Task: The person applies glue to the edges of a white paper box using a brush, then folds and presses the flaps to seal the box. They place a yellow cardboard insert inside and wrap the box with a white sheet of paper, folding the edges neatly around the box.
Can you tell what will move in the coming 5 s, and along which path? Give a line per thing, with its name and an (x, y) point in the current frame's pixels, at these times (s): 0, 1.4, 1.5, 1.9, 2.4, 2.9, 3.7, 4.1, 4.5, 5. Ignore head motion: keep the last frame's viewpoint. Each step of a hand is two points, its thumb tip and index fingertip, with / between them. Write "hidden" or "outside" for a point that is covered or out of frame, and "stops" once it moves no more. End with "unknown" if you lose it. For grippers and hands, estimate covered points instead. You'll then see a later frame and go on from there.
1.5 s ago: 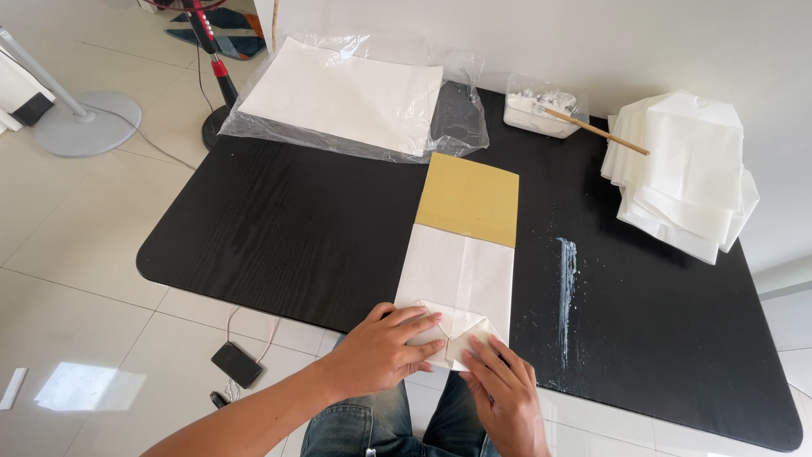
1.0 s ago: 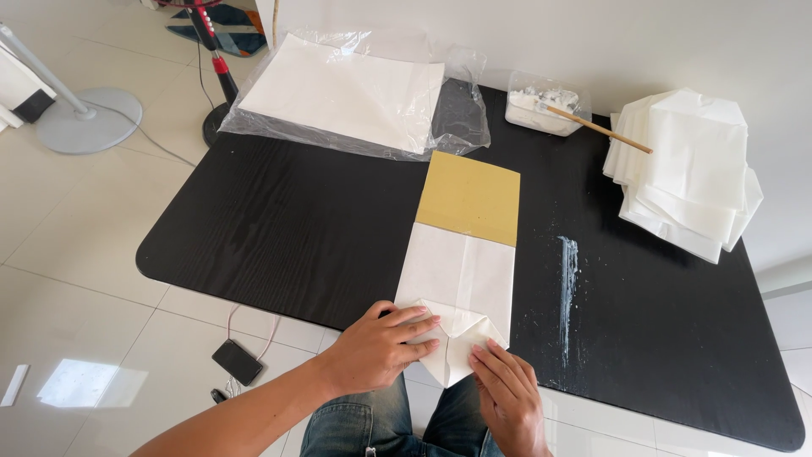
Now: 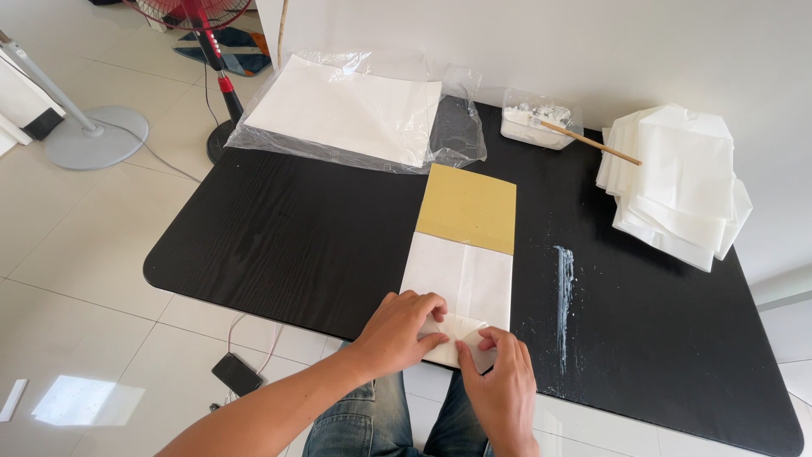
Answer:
white paper bag with yellow cardboard insert: (461, 265) (461, 257) (461, 252) (463, 270) (468, 280) (462, 279) (463, 280) (462, 281) (461, 280) (459, 275)
wooden glue brush: (586, 141) (586, 141) (586, 141) (586, 141) (619, 151) (639, 175) (638, 183) (606, 271) (591, 283) (590, 280)
left hand: (447, 340)/(443, 319) (446, 311)/(448, 292) (445, 300)/(447, 289) (443, 318)/(435, 305) (446, 337)/(438, 324) (442, 334)/(432, 321) (445, 334)/(436, 322) (444, 337)/(433, 324) (443, 334)/(432, 326) (456, 341)/(426, 320)
right hand: (460, 347)/(480, 335) (476, 306)/(476, 306) (478, 302)/(476, 299) (584, 196)/(578, 207) (650, 171)/(639, 172) (689, 198)/(667, 200) (713, 196)/(680, 203) (706, 259)/(684, 271) (676, 275)/(654, 286) (676, 279)/(653, 291)

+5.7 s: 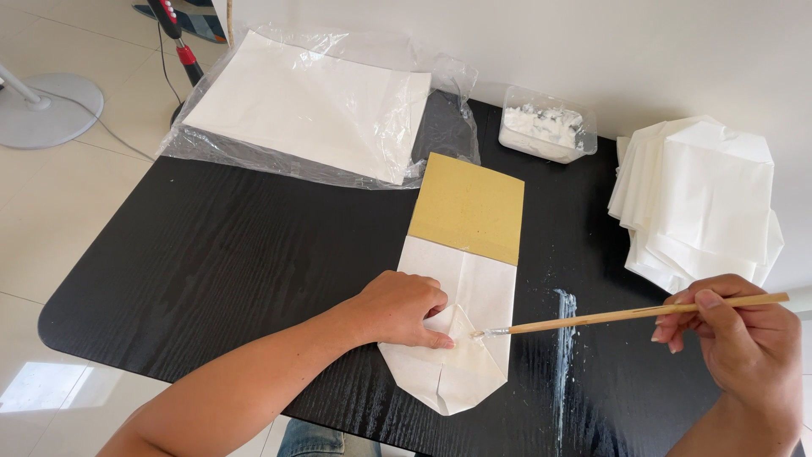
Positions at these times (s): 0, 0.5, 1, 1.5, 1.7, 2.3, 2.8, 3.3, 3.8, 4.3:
wooden glue brush: (628, 315) (618, 304) (628, 303) (618, 307) (601, 313) (601, 314) (597, 320) (605, 314) (629, 324) (614, 328)
right hand: (703, 292)/(678, 305) (695, 283)/(669, 295) (717, 284)/(691, 296) (699, 289)/(673, 297) (673, 294)/(646, 303) (669, 298)/(644, 308) (664, 304)/(639, 313) (673, 300)/(648, 306) (715, 316)/(688, 323) (683, 315)/(653, 334)

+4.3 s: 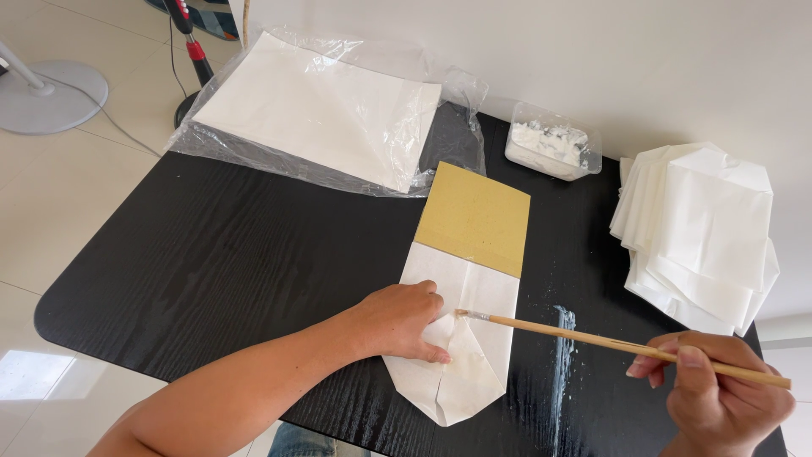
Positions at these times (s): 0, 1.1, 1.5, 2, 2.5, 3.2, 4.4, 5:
wooden glue brush: (620, 347) (615, 356) (615, 366) (583, 357) (598, 352) (585, 353) (615, 358) (594, 351)
left hand: (447, 366)/(421, 329) (448, 364)/(421, 328) (448, 365)/(424, 327) (446, 367)/(438, 309) (447, 367)/(448, 287) (447, 372)/(448, 290) (447, 374)/(424, 329) (448, 375)/(435, 309)
right hand: (689, 336)/(658, 354) (676, 346)/(645, 374) (681, 357)/(660, 373) (645, 344)/(622, 366) (664, 353)/(647, 354) (636, 359)/(622, 359) (675, 359)/(662, 359) (654, 350)/(636, 350)

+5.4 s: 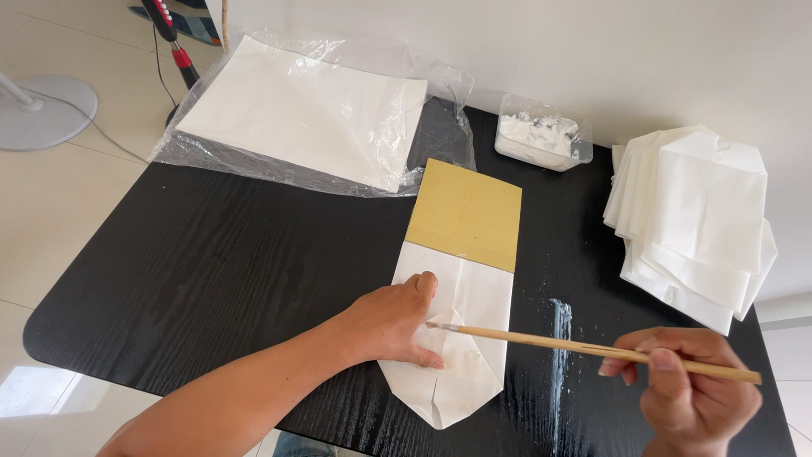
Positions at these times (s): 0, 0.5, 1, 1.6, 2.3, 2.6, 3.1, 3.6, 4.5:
wooden glue brush: (593, 350) (616, 347) (623, 342) (674, 278) (597, 170) (609, 173) stops
left hand: (440, 373)/(424, 307) (440, 372)/(426, 306) (442, 370)/(418, 324) (444, 367)/(429, 316) (444, 357)/(434, 315) (440, 363)/(433, 320) (434, 365)/(429, 332) (423, 378)/(429, 356) (401, 383)/(434, 351)
right hand: (662, 343)/(645, 346) (690, 342)/(674, 350) (693, 338)/(677, 343) (796, 312)/(755, 316) (595, 171)/(604, 190) (532, 306)/(551, 273) (457, 379)/(470, 321) (458, 382)/(449, 368) (488, 359)/(451, 354)

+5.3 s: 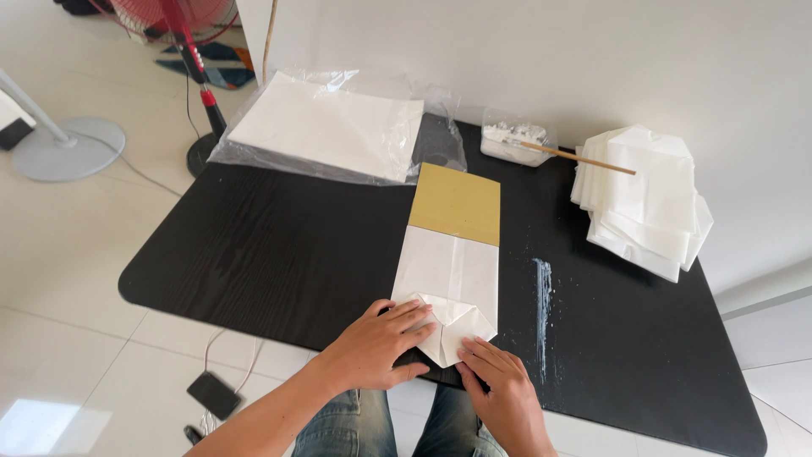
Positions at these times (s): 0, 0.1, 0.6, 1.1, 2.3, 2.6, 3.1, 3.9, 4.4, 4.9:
white paper bag with yellow cardboard insert: (449, 260) (450, 262) (450, 268) (449, 273) (445, 268) (441, 274) (441, 282) (454, 275) (464, 276) (465, 280)
wooden glue brush: (571, 156) (571, 156) (571, 156) (571, 156) (571, 156) (570, 155) (591, 140) (601, 296) (626, 399) (629, 415)
left hand: (427, 369)/(434, 327) (426, 362)/(434, 331) (414, 372)/(428, 366) (422, 368)/(421, 363) (452, 352)/(431, 316) (429, 374)/(423, 363) (430, 396)/(414, 384) (442, 392)/(442, 384) (477, 406)/(446, 321) (469, 405)/(448, 318)
right hand: (462, 371)/(457, 349) (463, 372)/(459, 355) (461, 381)/(456, 371) (468, 378)/(466, 370) (578, 181)/(576, 194) (577, 157)/(573, 167) (620, 151)/(604, 152) (664, 301)/(648, 304) (680, 407)/(668, 408) (678, 422)/(665, 429)

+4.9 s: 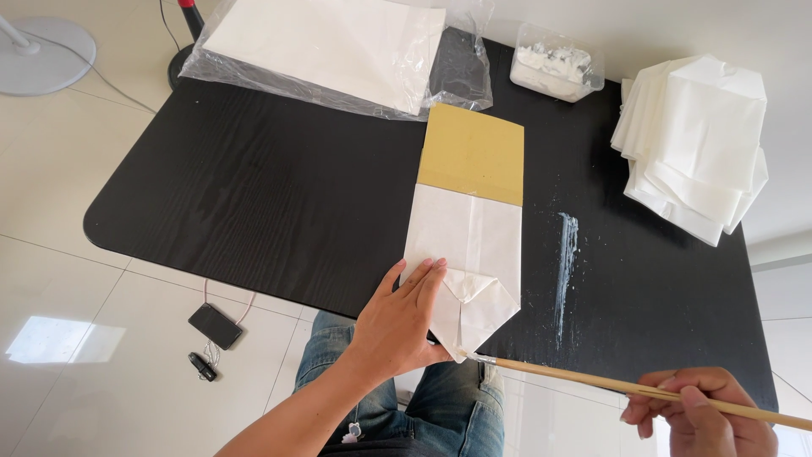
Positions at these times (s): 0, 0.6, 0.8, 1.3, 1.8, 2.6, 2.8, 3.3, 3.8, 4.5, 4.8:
wooden glue brush: (637, 388) (634, 369) (638, 382) (643, 372) (632, 374) (624, 361) (626, 369) (647, 385) (628, 377) (634, 354) (615, 350)
left hand: (460, 354)/(444, 267) (461, 356)/(446, 269) (459, 357)/(445, 270) (456, 362)/(445, 271) (463, 360)/(445, 275) (456, 364)/(445, 274) (460, 360)/(445, 276) (455, 361)/(445, 275) (459, 362)/(447, 278) (461, 360)/(461, 290) (460, 357)/(459, 294)
right hand: (679, 387)/(663, 392) (675, 362)/(656, 369) (676, 375)/(658, 380) (689, 377)/(674, 376) (673, 367)/(655, 377) (672, 357)/(653, 363) (667, 362)/(646, 367) (699, 386)/(685, 389) (674, 373)/(655, 379) (699, 350)/(682, 357) (676, 339)/(654, 354)

